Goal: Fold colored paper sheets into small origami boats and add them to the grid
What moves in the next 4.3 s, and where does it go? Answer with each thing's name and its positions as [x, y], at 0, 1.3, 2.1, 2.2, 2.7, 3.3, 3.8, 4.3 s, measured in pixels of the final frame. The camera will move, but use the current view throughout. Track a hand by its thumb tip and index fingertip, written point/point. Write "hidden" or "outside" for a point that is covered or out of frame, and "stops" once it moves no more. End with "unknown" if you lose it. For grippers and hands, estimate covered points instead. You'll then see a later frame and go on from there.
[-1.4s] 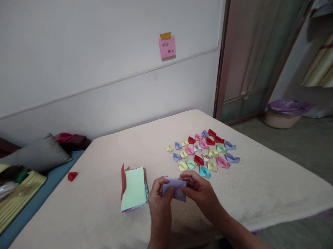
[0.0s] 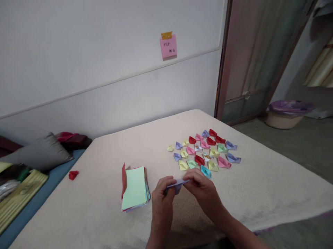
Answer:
lavender paper sheet: [178, 185] [180, 186] [185, 180] [185, 180] [184, 180] [185, 180] [181, 188] [170, 182]
left hand: [172, 185]/[177, 182] [172, 183]/[169, 180] [176, 184]/[182, 187] [183, 190]/[184, 186] [182, 192]/[183, 184] [185, 199]/[183, 187] [181, 187]/[183, 179] [168, 185]/[168, 191]
right hand: [185, 182]/[185, 184] [186, 182]/[186, 182] [190, 177]/[192, 179] [190, 176]/[192, 179] [191, 178]/[191, 181] [190, 177]/[193, 180] [192, 184]/[189, 188] [177, 202]/[175, 180]

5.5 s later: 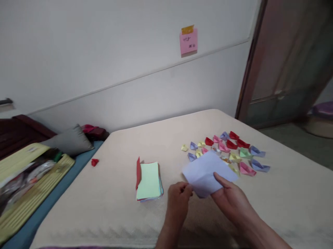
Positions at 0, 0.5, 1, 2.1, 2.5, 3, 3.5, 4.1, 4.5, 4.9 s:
lavender paper sheet: [208, 174] [204, 179] [200, 185] hidden hidden hidden hidden hidden hidden hidden
red paper sheet: [138, 172] [135, 164] [140, 164] [203, 178] [203, 179] [206, 189] [201, 196] [186, 183] stops
left hand: [190, 186]/[195, 194] [144, 176]/[136, 166] [137, 168]/[140, 168] [209, 202]/[221, 200] [210, 204]/[220, 206] [189, 182]/[185, 173] [196, 188]/[196, 185] [186, 181]/[182, 173] [184, 182]/[179, 169] [187, 186]/[185, 175]

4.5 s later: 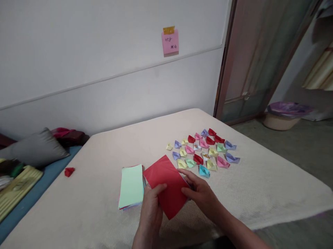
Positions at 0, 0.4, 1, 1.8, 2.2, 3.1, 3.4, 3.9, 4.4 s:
red paper sheet: [168, 185] [169, 187] [172, 190] [180, 196] [179, 197] [179, 197] [179, 195] [180, 190] [183, 183]
left hand: [166, 184]/[162, 170] [168, 188]/[167, 176] [172, 191]/[171, 178] [178, 198]/[178, 185] [171, 185]/[173, 180] [169, 188]/[172, 180] [169, 193]/[171, 177] [173, 191]/[173, 174] [168, 180]/[169, 174]
right hand: [182, 189]/[176, 170] [180, 183]/[177, 171] [182, 179]/[185, 184] [181, 184]/[179, 182] [180, 187]/[176, 184] [181, 190]/[174, 184] [179, 190]/[175, 186] [181, 185]/[180, 185] [183, 182]/[182, 177]

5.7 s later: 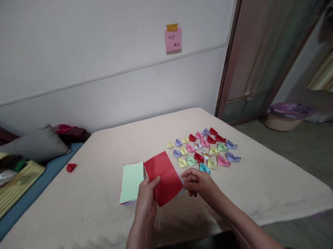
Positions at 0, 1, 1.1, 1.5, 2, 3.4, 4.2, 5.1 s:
lavender paper sheet: hidden hidden hidden [184, 177] [179, 172] [176, 177] [175, 174] [178, 173]
red paper sheet: [163, 178] [175, 184] [175, 183] [172, 172] [167, 165] stops
left hand: [162, 175]/[162, 173] [171, 179]/[173, 174] [169, 178]/[172, 172] [169, 180]/[169, 178] [175, 182]/[176, 178] [175, 181]/[159, 163] [177, 181]/[160, 165] [179, 181]/[160, 164]
right hand: [185, 184]/[184, 178] [185, 183]/[181, 180] [185, 182]/[181, 180] [186, 177]/[184, 180] [189, 170]/[193, 176] [187, 174]/[194, 180] [186, 174]/[193, 179] [184, 178]/[184, 171]

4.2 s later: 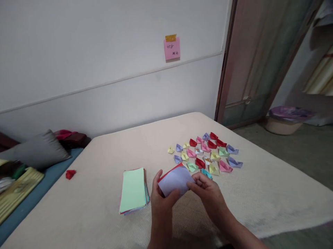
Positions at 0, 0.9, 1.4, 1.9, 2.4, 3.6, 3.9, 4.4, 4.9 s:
lavender paper sheet: [176, 181] [179, 180] [180, 176] [179, 176] [177, 178] [173, 179] stops
left hand: [179, 189]/[161, 172] [181, 189]/[161, 171] [178, 186]/[162, 173] [174, 182]/[160, 171] [176, 186]/[179, 188] [172, 185]/[174, 185] [171, 184]/[173, 191] [169, 184]/[171, 187] [169, 185]/[170, 187]
right hand: [187, 181]/[194, 186] [185, 186]/[185, 178] [192, 177]/[190, 175] [188, 186]/[185, 176] [183, 191]/[181, 183] [184, 191]/[179, 187] [184, 190]/[181, 188] [184, 194]/[180, 191] [183, 195]/[179, 191]

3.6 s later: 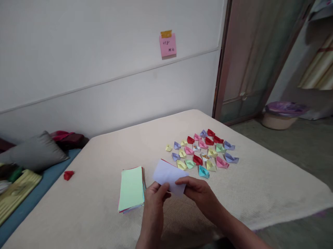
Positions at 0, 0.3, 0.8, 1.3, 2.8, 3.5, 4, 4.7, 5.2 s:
lavender paper sheet: [170, 177] [170, 178] [170, 178] [170, 179] [177, 179] [176, 178] [174, 186] [176, 176] [177, 178]
red paper sheet: [168, 163] [167, 163] [167, 163] [166, 163] [166, 171] [166, 168] [173, 168] [183, 168] [180, 170]
left hand: [168, 183]/[171, 183] [168, 182]/[170, 188] [166, 182]/[168, 184] [166, 183]/[167, 185] [178, 189]/[179, 190] [178, 185]/[179, 189] [168, 185]/[171, 187] [174, 187]/[173, 184] [172, 184]/[172, 188]
right hand: [181, 188]/[176, 184] [180, 187]/[178, 186] [180, 191]/[176, 188] [180, 192]/[176, 189] [185, 182]/[189, 187] [184, 182]/[188, 187] [189, 187]/[178, 170] [185, 186]/[181, 183] [183, 181]/[186, 185]

